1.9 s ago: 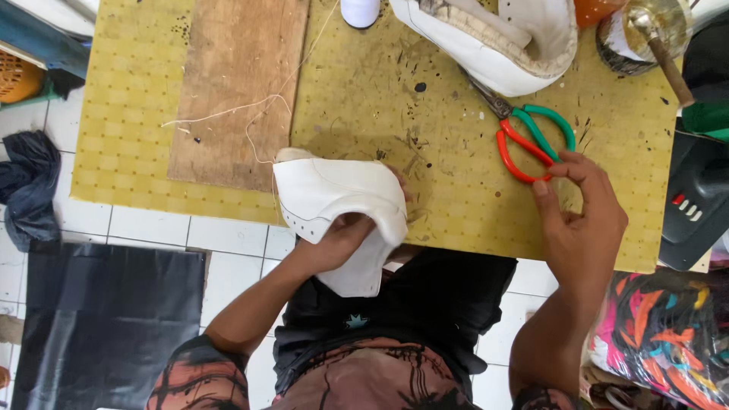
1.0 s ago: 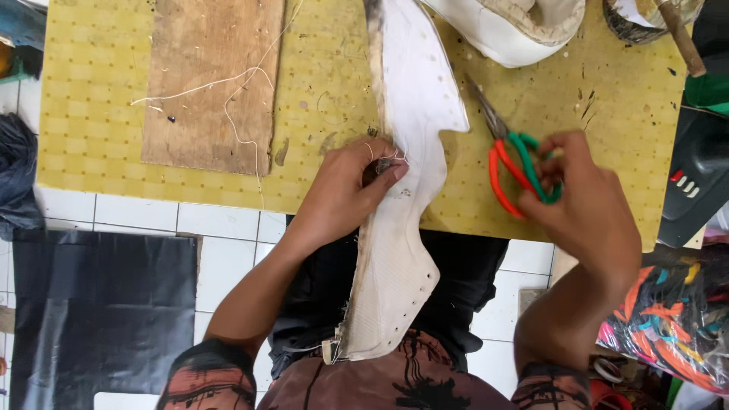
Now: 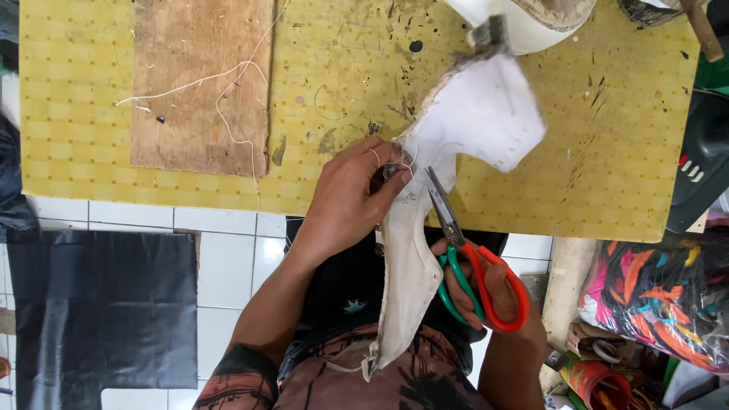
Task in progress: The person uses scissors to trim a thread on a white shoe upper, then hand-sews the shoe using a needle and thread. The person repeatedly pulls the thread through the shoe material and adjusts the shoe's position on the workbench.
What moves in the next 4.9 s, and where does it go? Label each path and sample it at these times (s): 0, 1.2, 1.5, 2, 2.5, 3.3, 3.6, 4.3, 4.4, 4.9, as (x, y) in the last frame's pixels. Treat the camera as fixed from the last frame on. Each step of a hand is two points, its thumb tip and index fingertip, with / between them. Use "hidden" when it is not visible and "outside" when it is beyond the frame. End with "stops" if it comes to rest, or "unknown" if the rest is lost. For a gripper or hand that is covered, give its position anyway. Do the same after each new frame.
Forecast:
white leather shoe upper: (424, 177) (364, 167) (338, 193) (351, 211) (336, 206) (346, 211) (354, 204) (354, 198) stops
scissors with red and green handles: (465, 253) (489, 287) (447, 290) (457, 276) (462, 272) (461, 275) (464, 272) (462, 270) (459, 270) (529, 205)
left hand: (407, 182)/(406, 174) (375, 192)/(396, 180) (338, 274)/(388, 218) (353, 296)/(398, 234) (396, 327)/(391, 251) (386, 336)/(409, 264) (382, 322)/(405, 268) (401, 304)/(404, 276) (404, 308)/(409, 267) (354, 252)/(376, 233)
right hand: (509, 270)/(434, 252) (514, 322)/(447, 281) (426, 342)/(433, 267) (424, 290)/(455, 247) (430, 279)/(460, 244) (429, 288)/(456, 248) (432, 283)/(460, 246) (434, 280)/(457, 244) (431, 282)/(451, 244) (506, 219)/(542, 190)

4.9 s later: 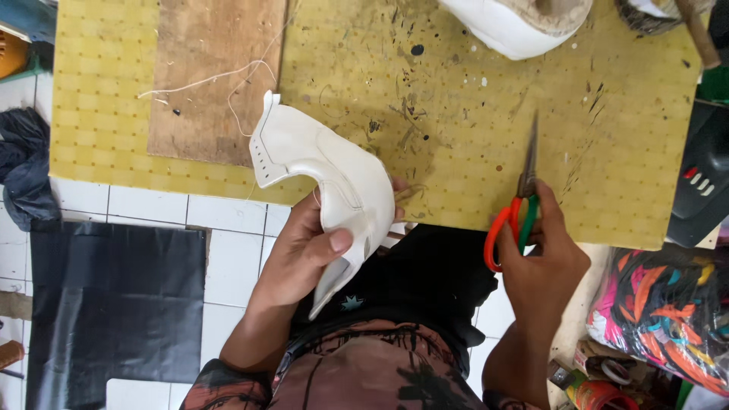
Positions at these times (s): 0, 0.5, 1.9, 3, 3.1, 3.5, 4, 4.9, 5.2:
white leather shoe upper: (347, 188) (354, 134) (382, 122) (400, 92) (402, 81) (423, 84) (398, 94) (400, 83) (398, 86)
scissors with red and green handles: (521, 205) (522, 160) (518, 151) (511, 129) (512, 125) (529, 81) stops
left hand: (343, 237)/(367, 223) (350, 191)/(355, 177) (373, 195)/(376, 189) (392, 174)/(374, 152) (394, 165)/(374, 141) (409, 174)/(398, 150) (387, 166)/(386, 163) (400, 190)/(379, 173) (398, 187)/(377, 175)
right hand: (499, 220)/(535, 192) (509, 188)/(533, 153) (389, 212)/(389, 160) (518, 156)/(528, 128) (514, 155)/(524, 127) (446, 120)/(467, 77) (403, 145)/(412, 114) (407, 142)/(426, 92) (482, 123)/(479, 82)

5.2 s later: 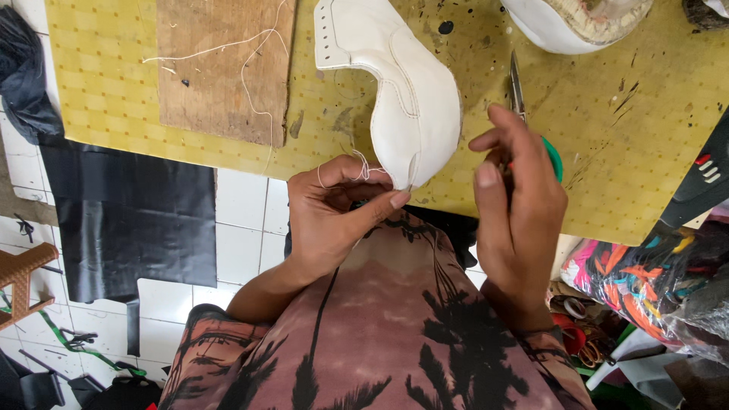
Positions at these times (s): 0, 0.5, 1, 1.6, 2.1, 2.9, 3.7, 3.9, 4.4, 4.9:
white leather shoe upper: (415, 105) (413, 105) (414, 84) (422, 93) (437, 104) (445, 113) (451, 122) (447, 119) (441, 123) (437, 124)
scissors with red and green handles: (524, 128) (524, 128) (518, 140) (504, 298) (473, 296) (471, 306) (478, 310) (476, 313) (473, 315) (470, 319)
left hand: (402, 202)/(386, 188) (405, 199)/(387, 181) (410, 199)/(389, 158) (419, 216)/(390, 172) (427, 240)/(403, 196) (428, 248)/(410, 208) (428, 254)/(414, 221) (426, 254)/(412, 219) (424, 252)/(407, 220) (420, 252)/(403, 222)
right hand: (483, 169)/(490, 119) (469, 200)/(459, 182) (514, 185)/(530, 153) (534, 340)/(464, 272) (530, 336)/(433, 296) (534, 347)/(437, 302) (538, 349)/(441, 305) (528, 345)/(439, 306) (518, 357)/(440, 306) (516, 363)/(442, 309)

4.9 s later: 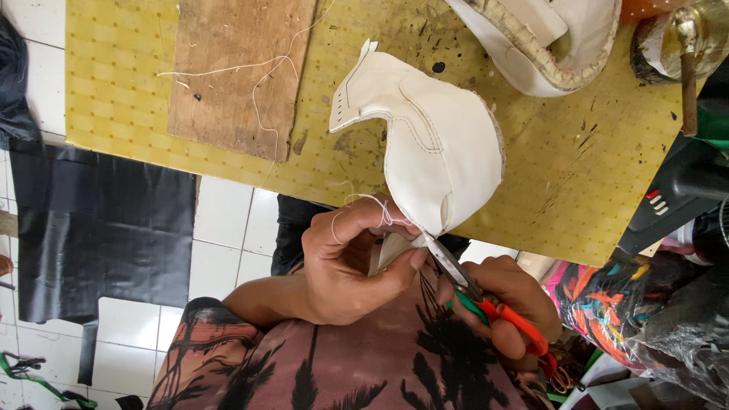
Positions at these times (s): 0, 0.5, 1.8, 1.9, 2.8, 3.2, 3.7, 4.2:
white leather shoe upper: (441, 143) (434, 139) (451, 152) (451, 152) (445, 145) (450, 146) (450, 146) (459, 152)
scissors with red and green handles: (480, 301) (478, 302) (483, 313) (483, 313) (486, 310) (488, 315) stops
left hand: (422, 257)/(409, 227) (418, 257)/(402, 224) (425, 273)/(398, 242) (424, 269)/(404, 242) (412, 261)/(397, 242) (410, 267)/(409, 254) (404, 263)/(403, 251) (408, 269)/(394, 246)
right hand: (514, 346)/(439, 312) (518, 338)/(435, 314) (525, 352)/(441, 327) (525, 349)/(441, 328) (521, 347)/(443, 324) (525, 350)/(442, 329) (524, 362)/(445, 328) (526, 361)/(446, 331)

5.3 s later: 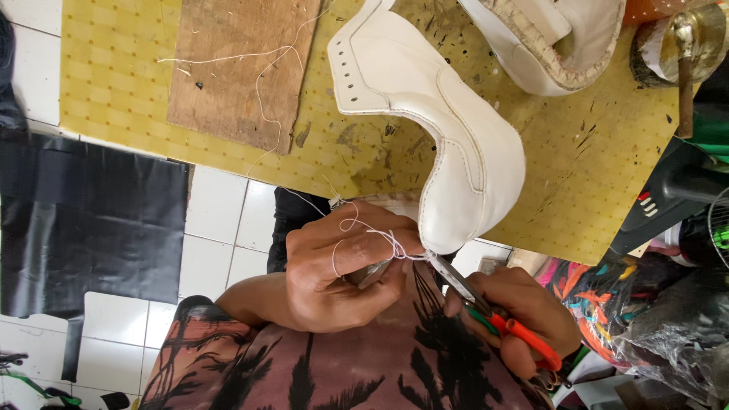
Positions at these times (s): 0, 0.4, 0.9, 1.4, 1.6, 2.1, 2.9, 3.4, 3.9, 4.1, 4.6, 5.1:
white leather shoe upper: (467, 137) (453, 137) (453, 140) (459, 142) (467, 144) (413, 122) (390, 117) (394, 116) (418, 125) (425, 126) (433, 125) (437, 124)
scissors with red and green handles: (490, 317) (495, 316) (484, 312) (484, 319) (484, 319) (495, 229) (478, 150) (485, 145) stops
left hand: (404, 255)/(417, 252) (401, 250)/(409, 241) (394, 251)/(409, 253) (394, 254)/(412, 260) (399, 257)/(413, 263) (391, 217)/(389, 193) (381, 221)/(370, 189) (380, 220)/(370, 193) (402, 220)/(401, 196) (408, 218)/(405, 194) (415, 217)/(413, 194) (418, 216)/(416, 195)
right hand: (520, 357)/(454, 324) (531, 357)/(450, 325) (520, 348)/(441, 326) (521, 363)/(447, 326) (521, 366)/(449, 327) (469, 250)/(478, 223) (470, 173)/(488, 142) (480, 202)/(470, 176) (436, 220)/(429, 203) (446, 222)/(435, 201) (449, 215)/(444, 198) (456, 218)/(443, 199)

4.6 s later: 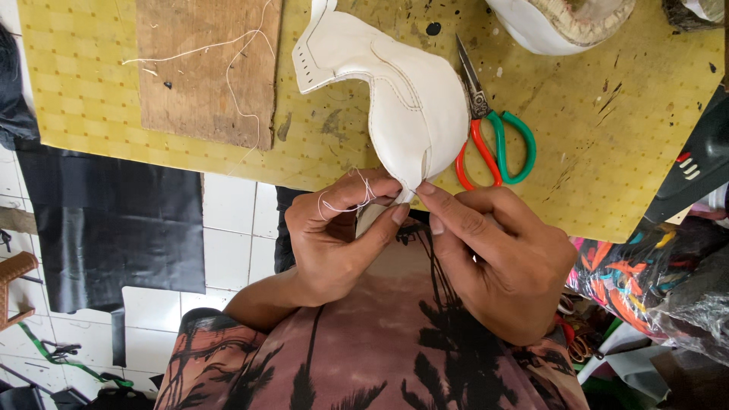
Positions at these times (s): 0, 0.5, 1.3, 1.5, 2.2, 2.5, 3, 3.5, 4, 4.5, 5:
white leather shoe upper: (413, 108) (418, 106) (413, 92) (414, 88) (416, 86) (418, 85) (419, 92) (418, 90) (422, 91) (426, 94) (426, 97)
left hand: (403, 213)/(396, 190) (407, 211)/(400, 191) (409, 190)/(405, 171) (410, 189)/(405, 166) (403, 181)/(405, 161) (406, 182)/(407, 160) (380, 167)/(398, 176) (389, 171)/(394, 175) (388, 179)/(391, 178) (390, 179)/(388, 187) (386, 181)/(377, 195)
right hand: (440, 209)/(429, 194) (449, 212)/(430, 194) (436, 188)/(419, 181) (436, 184)/(419, 177) (427, 178)/(418, 172) (428, 175)/(419, 175) (435, 171)/(437, 170) (434, 172)/(423, 169) (438, 170)/(413, 170) (444, 166)/(421, 165) (433, 166)/(428, 171)

